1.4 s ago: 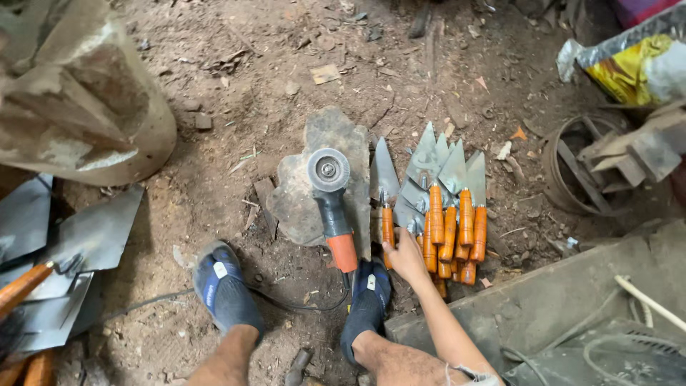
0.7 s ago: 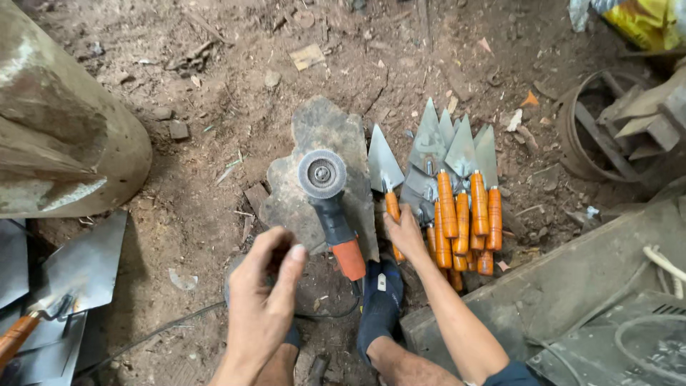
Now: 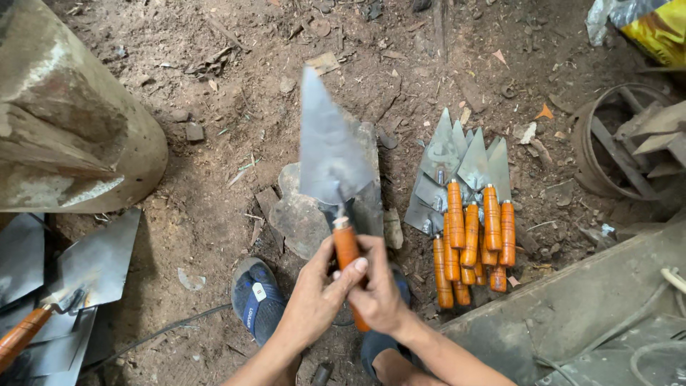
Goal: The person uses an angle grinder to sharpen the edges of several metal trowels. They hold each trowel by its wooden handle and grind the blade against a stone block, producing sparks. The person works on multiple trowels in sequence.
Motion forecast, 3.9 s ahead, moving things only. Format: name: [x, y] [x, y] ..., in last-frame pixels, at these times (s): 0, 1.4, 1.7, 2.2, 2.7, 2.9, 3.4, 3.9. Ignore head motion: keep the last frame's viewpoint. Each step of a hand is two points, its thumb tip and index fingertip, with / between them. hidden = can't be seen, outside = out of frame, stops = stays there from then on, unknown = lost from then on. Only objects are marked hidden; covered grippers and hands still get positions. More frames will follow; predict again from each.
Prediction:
pointed trowel with orange wooden handle: [339, 204] [276, 221] [271, 226] [265, 221] [269, 218] [274, 211] stops
orange and black angle grinder: [334, 219] [335, 218] [333, 224] [331, 221] [335, 218] [342, 222] [407, 203] [412, 222]
left hand: [358, 262]/[349, 240] [297, 249]/[287, 242] [297, 250]/[287, 246] [297, 257]/[281, 244] [294, 254]/[272, 241] [296, 252]/[273, 238] [386, 303]/[357, 254] [392, 313]/[377, 265]
right hand: [344, 276]/[351, 239] [316, 254]/[345, 221] [313, 255]/[342, 219] [309, 249]/[336, 218] [307, 228]/[327, 211] [313, 234]/[319, 228] [389, 213]/[376, 195] [396, 234]/[380, 217]

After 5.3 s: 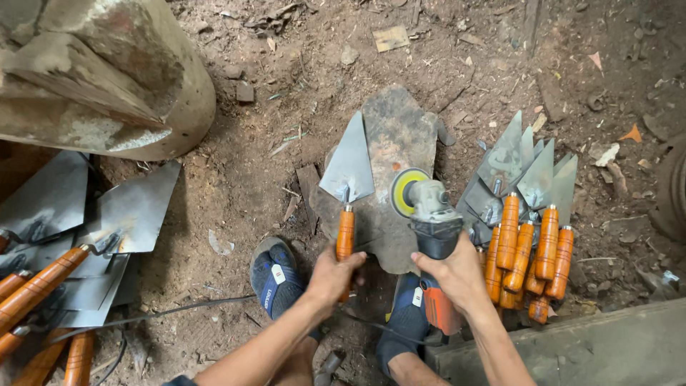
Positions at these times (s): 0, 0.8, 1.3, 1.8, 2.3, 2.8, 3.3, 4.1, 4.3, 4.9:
pointed trowel with orange wooden handle: [347, 202] [354, 213] [354, 210] [355, 210] [356, 214] [361, 216] [361, 218] [366, 217] [366, 217] [365, 210]
orange and black angle grinder: [434, 241] [405, 243] [402, 244] [399, 242] [398, 222] [406, 232] [403, 226] [415, 235] [419, 232] [434, 250]
left hand: [363, 252]/[347, 245] [380, 263]/[367, 251] [378, 263]/[368, 251] [378, 265]/[369, 253] [375, 270]/[368, 259] [371, 273]/[365, 257] [377, 274]/[369, 267] [387, 275]/[380, 267] [385, 274]/[378, 267] [315, 196]/[317, 196]
right hand: [415, 256]/[430, 232] [397, 262]/[427, 224] [394, 263]/[421, 231] [391, 266]/[418, 231] [394, 246]/[418, 211] [403, 256]/[425, 216] [398, 247]/[421, 214] [405, 260]/[435, 227] [412, 255]/[441, 228] [422, 270]/[449, 236]

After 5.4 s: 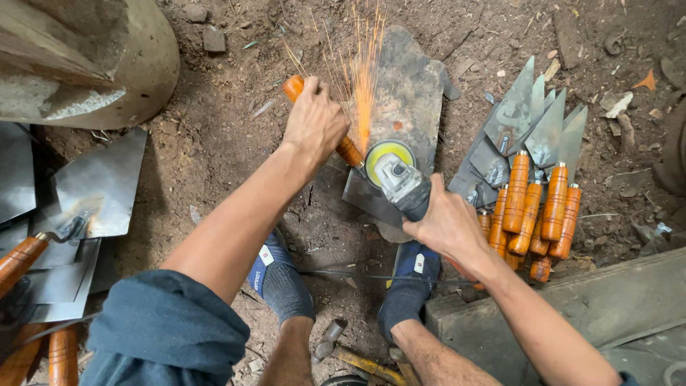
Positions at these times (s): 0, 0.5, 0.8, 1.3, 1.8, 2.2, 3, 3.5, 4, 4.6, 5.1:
pointed trowel with orange wooden handle: [361, 169] [361, 171] [364, 171] [359, 171] [354, 160] [338, 183] [343, 191] stops
orange and black angle grinder: [415, 200] [406, 187] [413, 190] [415, 187] [406, 184] [428, 192] [403, 203] [454, 189] [385, 197] [423, 192] [421, 189]
left hand: [333, 126]/[320, 131] [331, 129]/[320, 133] [328, 133]/[321, 136] [314, 142]/[310, 147] [307, 140]/[304, 144] [280, 192]/[281, 188] [289, 221]/[293, 211] [286, 222]/[291, 214] [291, 223]/[293, 215] [291, 221]/[292, 213] [294, 227]/[293, 215]
right hand: [408, 222]/[434, 185] [403, 210]/[428, 169] [406, 211]/[438, 174] [406, 208]/[435, 176] [394, 208]/[428, 170] [411, 207]/[448, 179] [392, 224]/[427, 188] [431, 201]/[470, 177] [379, 222]/[412, 181] [408, 207]/[446, 178] [404, 205]/[441, 179]

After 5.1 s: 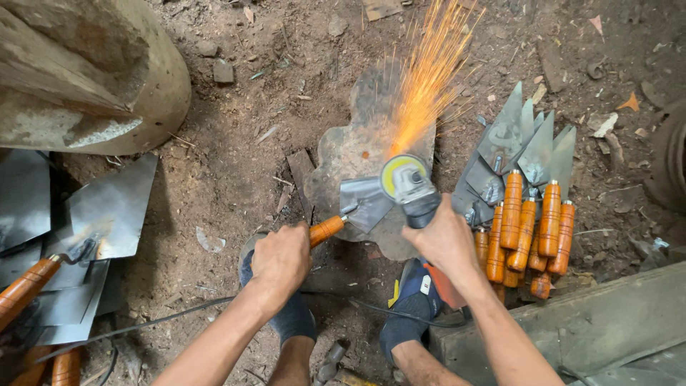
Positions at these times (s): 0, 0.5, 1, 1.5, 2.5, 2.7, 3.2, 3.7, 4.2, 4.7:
pointed trowel with orange wooden handle: [348, 216] [348, 216] [347, 215] [346, 192] [345, 188] [345, 188] [343, 189] [342, 189] [340, 193] [343, 195]
orange and black angle grinder: [422, 213] [418, 215] [421, 213] [472, 212] [456, 211] [452, 210] [447, 212] [414, 223] [390, 239] [394, 237]
left hand: [300, 251]/[299, 239] [301, 252]/[298, 241] [299, 249]/[298, 239] [289, 208]/[290, 199] [288, 201]/[291, 196] [290, 201]/[292, 196] [290, 202]/[290, 197] [287, 204]/[288, 200] [288, 205]/[288, 201] [290, 209]/[292, 202]
right hand: [406, 229]/[440, 203] [403, 230]/[436, 204] [405, 225]/[436, 202] [452, 220]/[481, 199] [436, 222]/[466, 199] [433, 224]/[461, 202] [428, 226]/[458, 205] [405, 243]/[435, 208] [383, 260]/[418, 216] [389, 258]/[424, 214]

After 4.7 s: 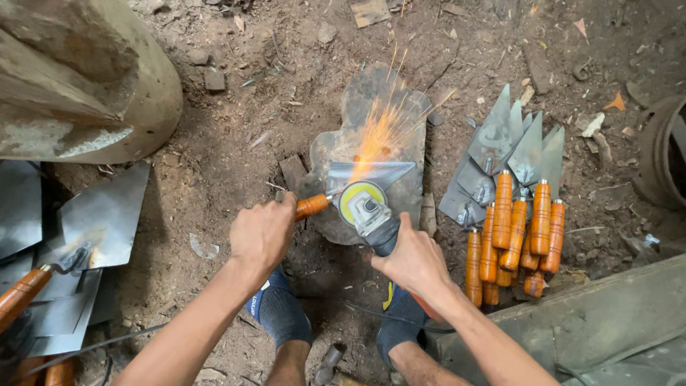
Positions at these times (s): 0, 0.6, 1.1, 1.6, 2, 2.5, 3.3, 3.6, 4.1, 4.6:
pointed trowel with orange wooden handle: [332, 197] [335, 197] [326, 192] [316, 123] [273, 151] [319, 157] [336, 192] [326, 194] [311, 190] [312, 186]
orange and black angle grinder: [385, 237] [439, 199] [451, 198] [449, 174] [414, 182] [479, 192] [416, 214] [399, 209] [382, 210] [377, 204]
flat grey irregular stone slab: [369, 163] [369, 163] [369, 163] [370, 153] [336, 168] [331, 171] stops
left hand: [279, 213]/[280, 206] [278, 216]/[280, 211] [277, 214]/[275, 206] [318, 179]/[300, 154] [284, 206]/[270, 188] [276, 205]/[268, 184] [319, 226]/[299, 202] [301, 221]/[283, 200] [294, 221]/[270, 204] [291, 220]/[269, 203]
right hand: [380, 259]/[414, 213] [423, 213]/[452, 195] [432, 206]/[448, 187] [447, 166]/[448, 154] [413, 178]/[407, 164] [464, 195]/[464, 185] [401, 231]/[414, 200] [386, 228]/[394, 202] [366, 231]/[381, 196] [363, 228]/[379, 196]

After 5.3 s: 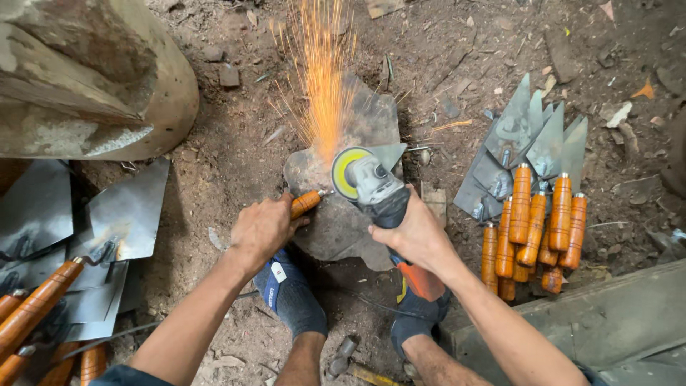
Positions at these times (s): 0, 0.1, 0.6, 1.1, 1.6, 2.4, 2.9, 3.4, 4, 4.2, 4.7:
orange and black angle grinder: [389, 210] [392, 198] [384, 205] [388, 222] [445, 199] [386, 215] [417, 206] [424, 206] [389, 209] [405, 206] [420, 207]
left hand: [308, 220]/[285, 201] [308, 220]/[286, 201] [309, 222]/[287, 204] [312, 226]/[289, 200] [312, 225]/[285, 210] stops
right hand: [375, 223]/[392, 190] [374, 221]/[394, 188] [372, 221]/[391, 186] [378, 244]/[395, 209] [430, 208]/[437, 192] [375, 234]/[388, 199] [401, 220]/[408, 205] [409, 218]/[416, 198] [376, 226]/[384, 194] [385, 223]/[388, 197] [404, 220]/[412, 201]

